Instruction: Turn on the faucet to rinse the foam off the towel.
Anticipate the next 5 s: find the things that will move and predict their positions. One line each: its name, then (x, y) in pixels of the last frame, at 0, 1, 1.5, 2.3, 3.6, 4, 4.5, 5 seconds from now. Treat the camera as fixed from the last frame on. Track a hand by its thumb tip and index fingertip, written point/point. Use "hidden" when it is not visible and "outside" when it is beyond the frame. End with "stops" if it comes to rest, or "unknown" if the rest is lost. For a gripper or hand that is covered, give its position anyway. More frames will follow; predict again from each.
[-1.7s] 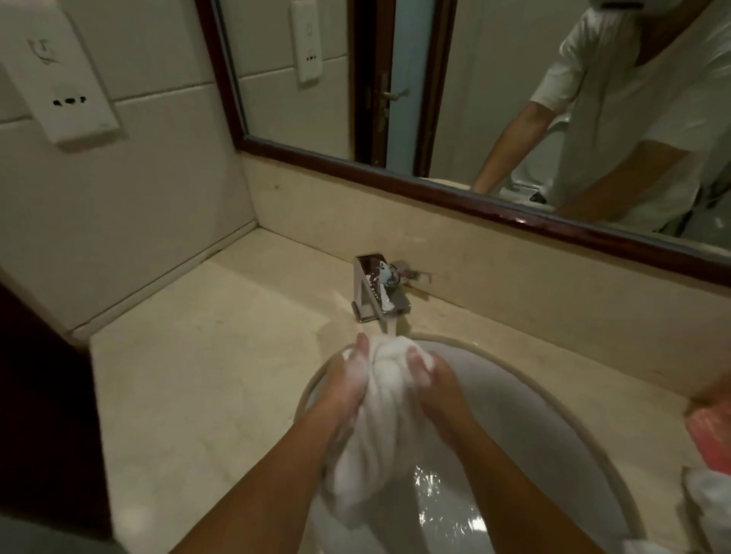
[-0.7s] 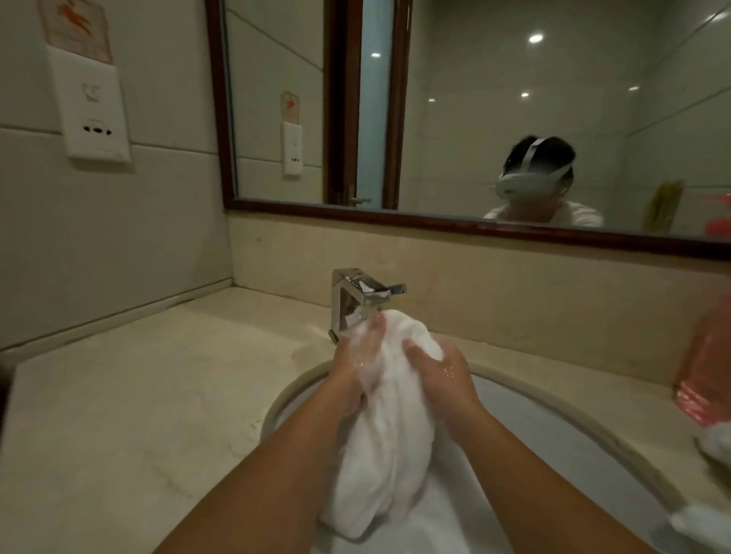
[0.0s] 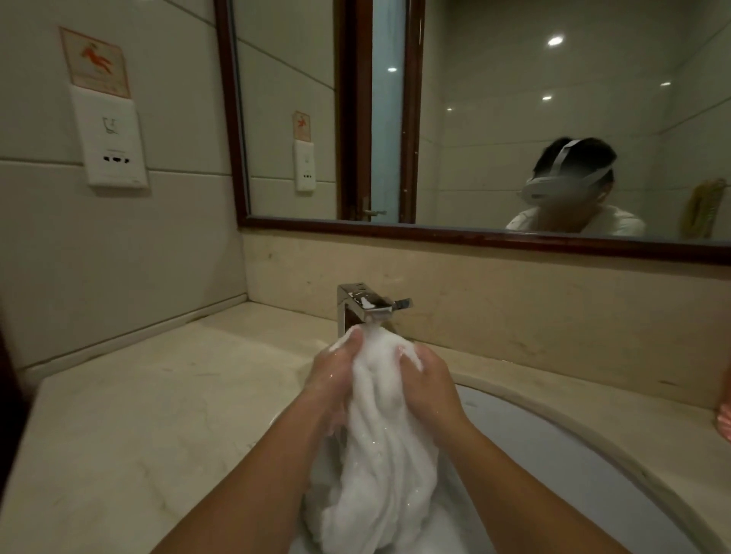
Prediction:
white towel: (379, 440) (379, 438) (384, 439) (380, 427) (363, 424) (386, 438) (375, 422) (378, 405)
left hand: (364, 326)/(372, 341) (357, 324)/(368, 336) (387, 333)/(384, 353) (384, 343)/(382, 367) (338, 321)/(363, 346) (391, 345)/(381, 369) (365, 325)/(375, 349) (364, 342)/(380, 378)
right hand: (399, 346)/(390, 359) (386, 358)/(381, 354) (373, 352)/(381, 347) (364, 363)/(372, 342) (350, 386)/(353, 389) (387, 325)/(387, 345) (376, 371)/(381, 388) (381, 333)/(378, 355)

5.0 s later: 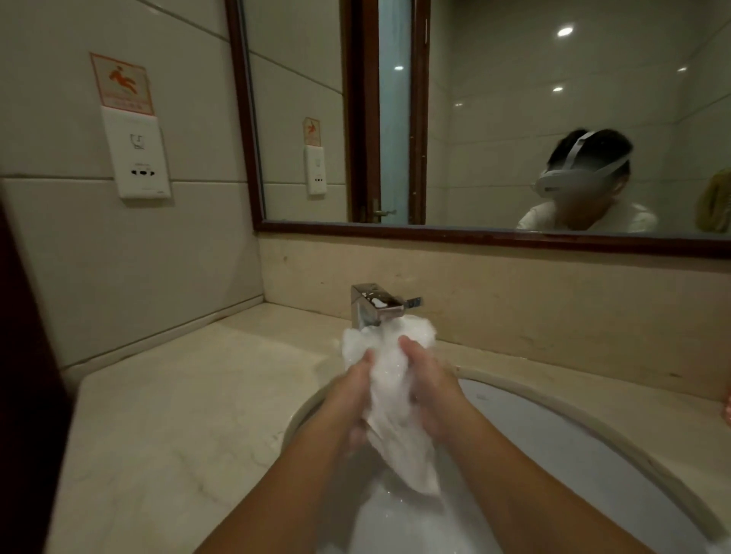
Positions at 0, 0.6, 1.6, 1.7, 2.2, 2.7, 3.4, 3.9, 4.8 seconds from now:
white towel: (393, 400) (398, 384) (394, 393) (396, 396) (389, 380) (392, 420) (393, 428) (394, 423) (398, 421)
left hand: (377, 340)/(394, 374) (386, 341)/(384, 384) (387, 352)/(378, 365) (388, 349)/(382, 359) (382, 328)/(383, 355) (373, 332)/(402, 375) (369, 328)/(373, 339) (374, 355)/(391, 349) (385, 323)/(388, 345)
right hand: (394, 332)/(391, 352) (402, 346)/(400, 372) (404, 337)/(409, 357) (398, 348)/(410, 353) (404, 333)/(413, 336) (403, 350)/(403, 366) (381, 338)/(405, 352) (379, 348)/(391, 357) (399, 337)/(404, 344)

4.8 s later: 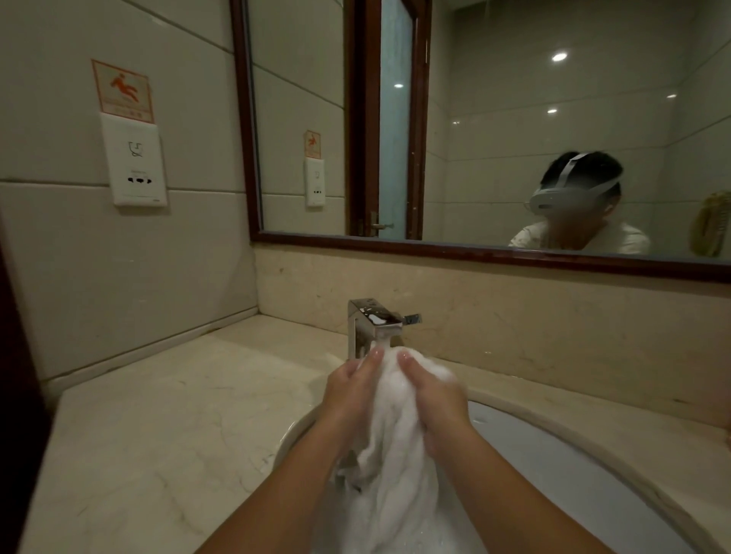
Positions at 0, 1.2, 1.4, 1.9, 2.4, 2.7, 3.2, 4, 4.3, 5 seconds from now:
white towel: (394, 443) (383, 426) (383, 431) (394, 426) (397, 430) (394, 428) (402, 428) (387, 429) (390, 435) (399, 435)
left hand: (383, 340)/(386, 362) (359, 342)/(359, 355) (368, 334)/(370, 353) (366, 339)/(367, 359) (374, 356)/(383, 372) (377, 346)/(377, 353) (388, 352)/(388, 369) (375, 339)/(380, 372) (366, 333)/(389, 369) (374, 344)/(374, 364)
right hand: (397, 354)/(402, 361) (386, 352)/(389, 372) (363, 369)/(376, 372) (421, 350)/(421, 358) (404, 350)/(392, 369) (402, 349)/(388, 367) (405, 351)/(400, 360) (407, 353)/(390, 362) (389, 351)/(396, 357) (393, 350)/(402, 358)

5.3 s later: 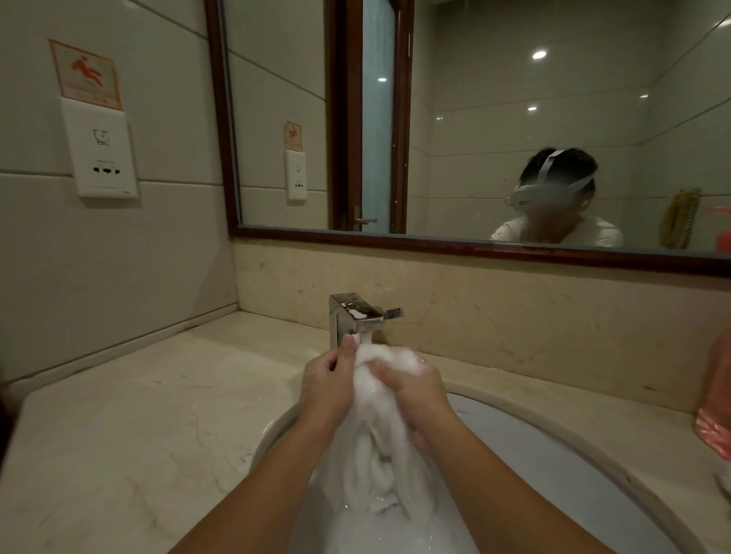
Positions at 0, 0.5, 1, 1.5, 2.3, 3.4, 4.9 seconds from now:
white towel: (376, 432) (386, 421) (381, 424) (361, 426) (360, 422) (369, 428) (368, 416)
left hand: (350, 332)/(362, 366) (370, 343)/(358, 352) (369, 336)/(383, 349) (346, 324)/(357, 354) (341, 329)/(355, 355) (360, 342)/(352, 353) (335, 337)/(333, 344)
right hand: (368, 362)/(375, 354) (379, 340)/(408, 336) (384, 356)/(408, 348) (370, 343)/(356, 353) (388, 355)/(376, 363) (362, 347)/(372, 348) (392, 343)/(389, 351)

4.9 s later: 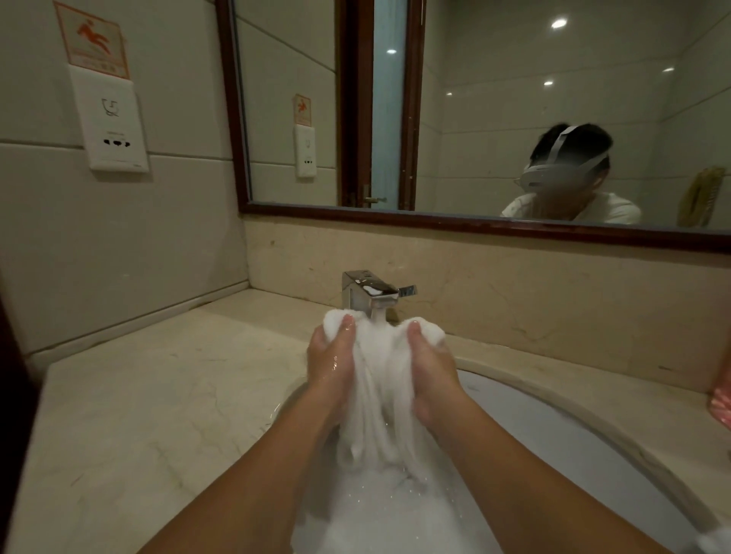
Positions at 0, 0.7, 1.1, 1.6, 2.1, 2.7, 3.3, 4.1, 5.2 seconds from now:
white towel: (382, 391) (385, 394) (384, 410) (389, 400) (389, 398) (390, 391) (383, 384) (392, 364) (389, 374)
left hand: (349, 313)/(347, 321) (374, 308)/(383, 322) (375, 315)/(383, 325) (388, 320)/(385, 324) (395, 332)/(383, 327) (400, 342)/(390, 342) (371, 309)/(386, 341) (384, 315)/(389, 349) (358, 320)/(329, 333)
right hand: (406, 320)/(402, 329) (397, 306)/(389, 313) (394, 318)/(378, 329) (384, 326)/(387, 338) (413, 316)/(407, 325) (398, 316)/(389, 336) (383, 321)/(391, 335) (393, 325)/(382, 344) (411, 340)/(420, 345)

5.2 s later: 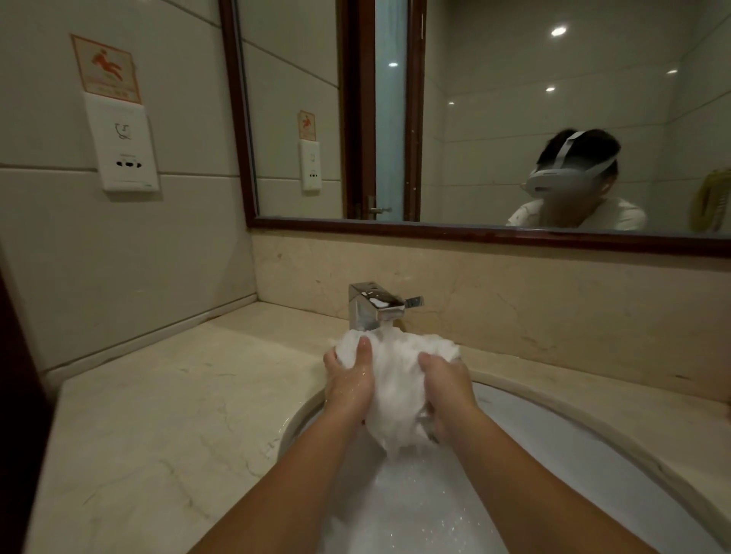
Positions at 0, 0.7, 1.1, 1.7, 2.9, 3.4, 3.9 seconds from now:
white towel: (397, 386) (396, 390) (393, 394) (401, 400) (402, 403) (391, 419) (394, 421)
left hand: (364, 332)/(336, 345) (396, 326)/(383, 351) (380, 325)/(370, 331) (399, 328)/(398, 343) (386, 316)/(386, 328) (381, 323)/(377, 348) (373, 327)/(363, 337)
right hand: (418, 351)/(428, 356) (391, 336)/(395, 345) (412, 328)/(408, 330) (404, 320)/(389, 339) (420, 328)/(396, 346) (397, 329)/(410, 341) (412, 334)/(417, 343)

